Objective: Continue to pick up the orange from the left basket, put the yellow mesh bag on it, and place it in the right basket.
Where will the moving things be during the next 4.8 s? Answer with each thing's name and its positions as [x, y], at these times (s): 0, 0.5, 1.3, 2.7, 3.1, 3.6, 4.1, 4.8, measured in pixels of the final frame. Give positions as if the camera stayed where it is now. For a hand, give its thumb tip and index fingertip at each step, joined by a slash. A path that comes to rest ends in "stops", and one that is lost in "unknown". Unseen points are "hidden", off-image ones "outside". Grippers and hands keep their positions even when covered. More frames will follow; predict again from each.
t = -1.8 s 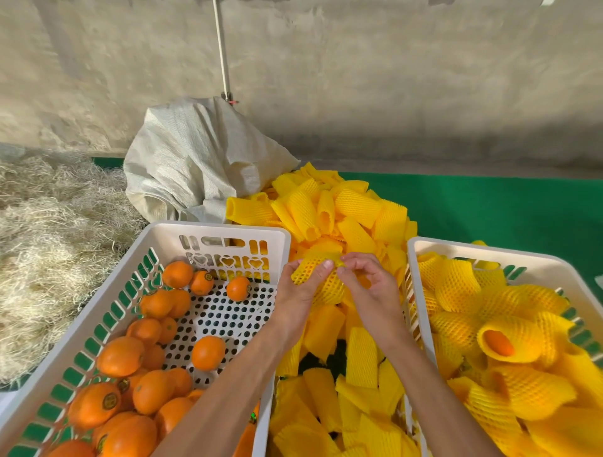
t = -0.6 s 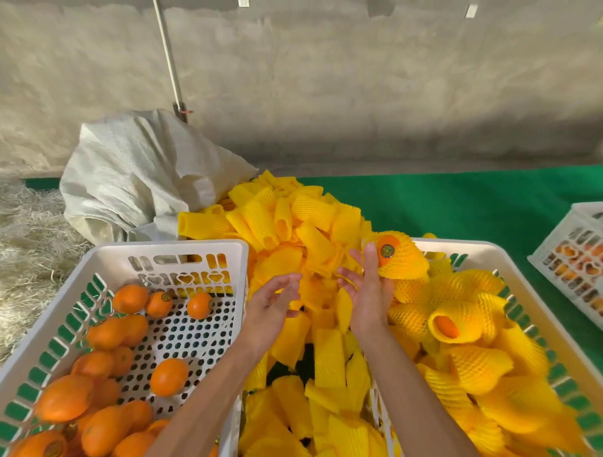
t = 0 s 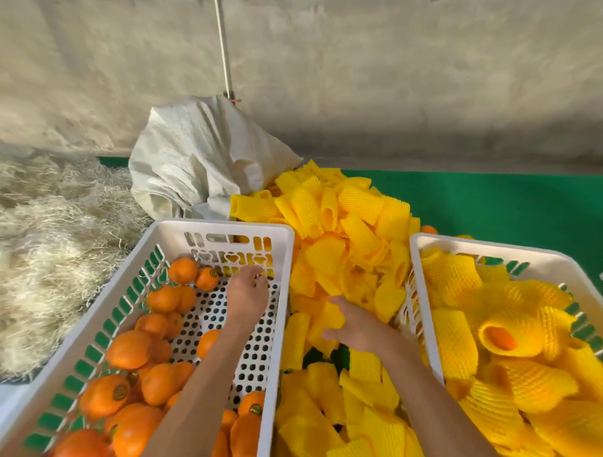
orange: [211, 345] [201, 347] [281, 248] [339, 281] [343, 284] [337, 276] [343, 271] [336, 274]
yellow mesh sleeve: hidden [326, 322] [335, 287] [339, 283] [343, 287] [333, 275] [345, 271] [336, 275]
left hand: [262, 273]/[260, 268] [221, 341]/[218, 329] [292, 247]/[283, 227] [319, 284]/[328, 275] [325, 263]/[359, 269] [313, 251]/[338, 253] [314, 256]/[332, 272] [315, 264]/[322, 285]
right hand: [320, 330]/[332, 294] [316, 340]/[332, 300] [332, 277]/[345, 285] [356, 255]/[349, 253] [358, 266]/[350, 265] [357, 255]/[359, 241] [342, 268]/[360, 245] [343, 266]/[355, 250]

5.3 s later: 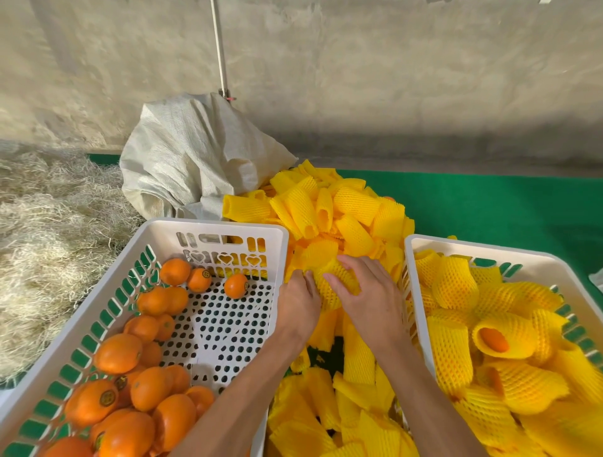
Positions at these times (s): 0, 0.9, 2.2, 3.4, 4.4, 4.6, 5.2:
orange: [333, 284] [337, 276] [449, 307] stops
yellow mesh sleeve: [334, 283] [337, 275] [449, 307] stops
white plastic basket of bare oranges: [170, 344] [170, 344] [170, 344] [158, 376] [203, 252] [201, 268] [167, 354]
left hand: [307, 271]/[309, 288] [312, 260]/[317, 279] [240, 284]/[256, 295] outside [113, 114]/[90, 162] [104, 133]/[81, 182] [25, 414]/outside
right hand: [328, 276]/[340, 260] [334, 263]/[356, 257] [250, 325]/[248, 318] outside [170, 115]/[217, 173] [161, 135]/[217, 193] [81, 434]/outside

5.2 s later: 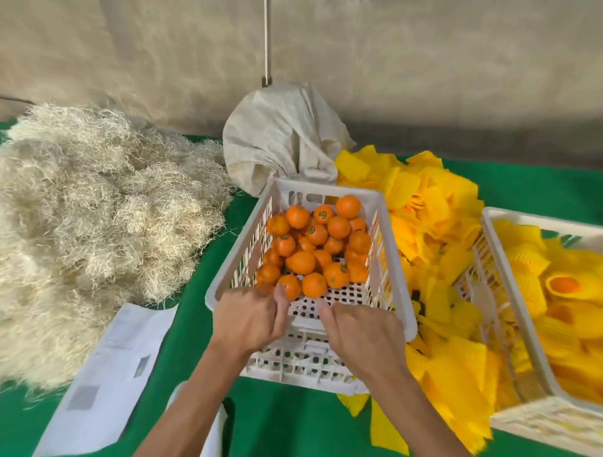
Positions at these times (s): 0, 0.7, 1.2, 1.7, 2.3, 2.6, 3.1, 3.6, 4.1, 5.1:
white plastic basket of bare oranges: [314, 278] [297, 275] stops
orange: hidden hidden hidden hidden [418, 202] [420, 209] [434, 220] [441, 239] [441, 224] [435, 223]
yellow mesh sleeve: hidden hidden hidden [414, 225] [451, 216] [452, 225] [452, 237] [445, 239] [441, 225] [434, 223]
left hand: [281, 285]/[264, 318] [337, 281]/[316, 300] [380, 251]/[376, 234] [365, 252]/[363, 240] [426, 199]/[409, 192] [424, 206]/[405, 200] [438, 217]/[421, 213] [435, 228]/[439, 228] [427, 218]/[432, 218] [430, 205]/[430, 212]
right hand: [323, 296]/[346, 335] [338, 305]/[355, 328] [446, 249]/[444, 260] [417, 225]/[409, 225] [462, 227]/[452, 217] [449, 231]/[443, 225] [433, 238]/[439, 224] [432, 245]/[438, 225] [466, 220]/[454, 214] [463, 217]/[452, 211]

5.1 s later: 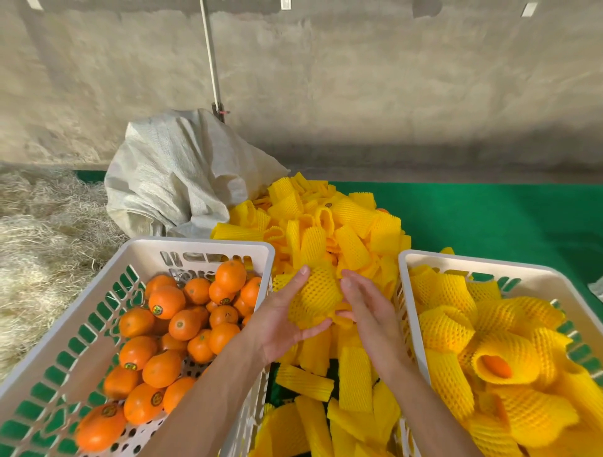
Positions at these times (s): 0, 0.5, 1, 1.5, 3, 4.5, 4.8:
orange: [317, 292] [320, 293] [320, 298] [391, 267] [502, 284] stops
yellow mesh sleeve: [314, 293] [321, 293] [321, 298] [393, 266] [508, 278] stops
orange: hidden hidden hidden hidden [221, 323] [300, 293] [301, 286]
yellow mesh sleeve: hidden hidden hidden hidden [323, 321] [325, 293] [324, 296]
left hand: [308, 268]/[320, 271] [327, 289]/[326, 271] [330, 287]/[325, 278] [310, 280]/[318, 273] [238, 338]/[236, 325] [322, 299]/[299, 268] [305, 297]/[300, 268]
right hand: [348, 284]/[342, 271] [340, 293]/[349, 298] [357, 290]/[347, 295] [414, 268]/[387, 266] [322, 315]/[335, 313] [344, 299]/[334, 299] [346, 297]/[336, 289]

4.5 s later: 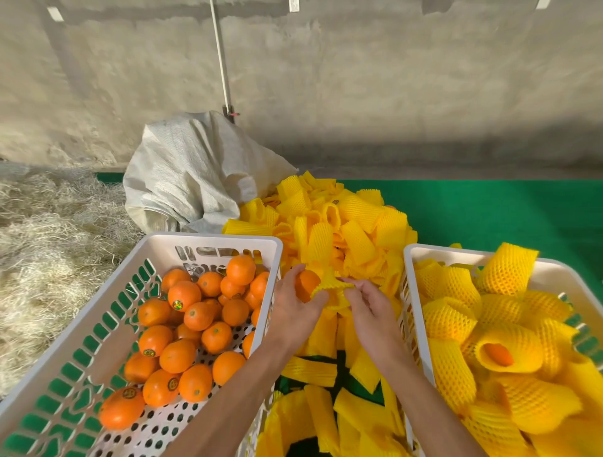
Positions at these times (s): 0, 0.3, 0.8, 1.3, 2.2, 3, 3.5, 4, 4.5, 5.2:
orange: [307, 285] [308, 278] [334, 287] [325, 281] [333, 292] [483, 278] [507, 304] stops
yellow mesh sleeve: [332, 285] [330, 288] [334, 287] [325, 286] [334, 292] [488, 278] [506, 297] stops
orange: hidden hidden hidden hidden hidden hidden hidden hidden [234, 340] [263, 256]
yellow mesh sleeve: [309, 371] [309, 371] [309, 371] [309, 371] [309, 371] [309, 371] [309, 371] [308, 371] [300, 351] [327, 288]
left hand: [327, 289]/[306, 261] [312, 287]/[306, 260] [313, 286]/[326, 286] [309, 277]/[332, 276] [321, 274]/[324, 276] [304, 272]/[310, 271] [296, 268]/[304, 264] [250, 292]/[251, 291] [249, 344]/[253, 320] [281, 254]/[251, 241]
right hand: [348, 289]/[339, 289] [351, 288]/[341, 281] [357, 279]/[345, 273] [344, 289]/[340, 274] [322, 295]/[330, 272] [499, 285]/[436, 255] [342, 308]/[348, 299] [332, 390]/[327, 366] [307, 353]/[326, 360] [333, 293]/[335, 297]

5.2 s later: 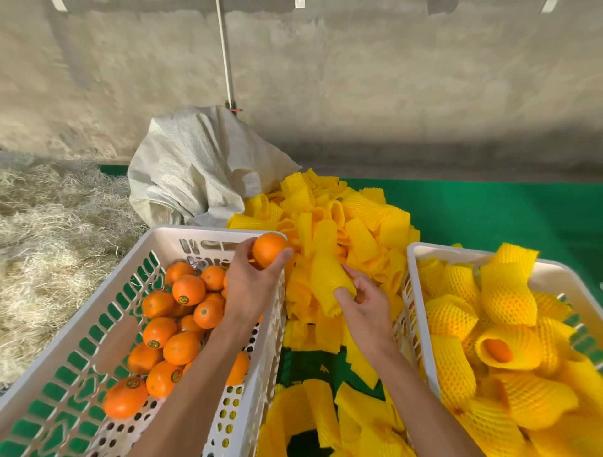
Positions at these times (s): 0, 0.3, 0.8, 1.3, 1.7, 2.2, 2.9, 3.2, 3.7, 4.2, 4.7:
orange: [269, 250] [309, 269] [310, 277] [314, 280] [327, 289] [310, 270] [312, 276] [310, 277] [313, 282] [306, 275] [303, 277]
yellow mesh sleeve: [332, 284] [335, 275] [345, 295] [347, 292] [345, 292] [341, 283] [355, 293] [360, 288] [351, 288] [327, 368] [327, 368]
left hand: [288, 248]/[257, 236] [317, 265]/[304, 246] [328, 269]/[308, 264] [330, 270]/[320, 261] [363, 311]/[337, 264] [315, 274]/[315, 252] [305, 263]/[318, 260] [316, 266]/[316, 253] [332, 289]/[317, 264] [320, 270]/[305, 255] [306, 263]/[301, 264]
right hand: [337, 288]/[340, 292] [330, 282]/[338, 276] [343, 293]/[343, 270] [346, 284]/[348, 278] [338, 298]/[339, 281] [344, 287]/[343, 272] [365, 279]/[360, 268] [367, 279]/[370, 270] [346, 296]/[348, 278] [325, 299]/[322, 288] [327, 283]/[333, 253]

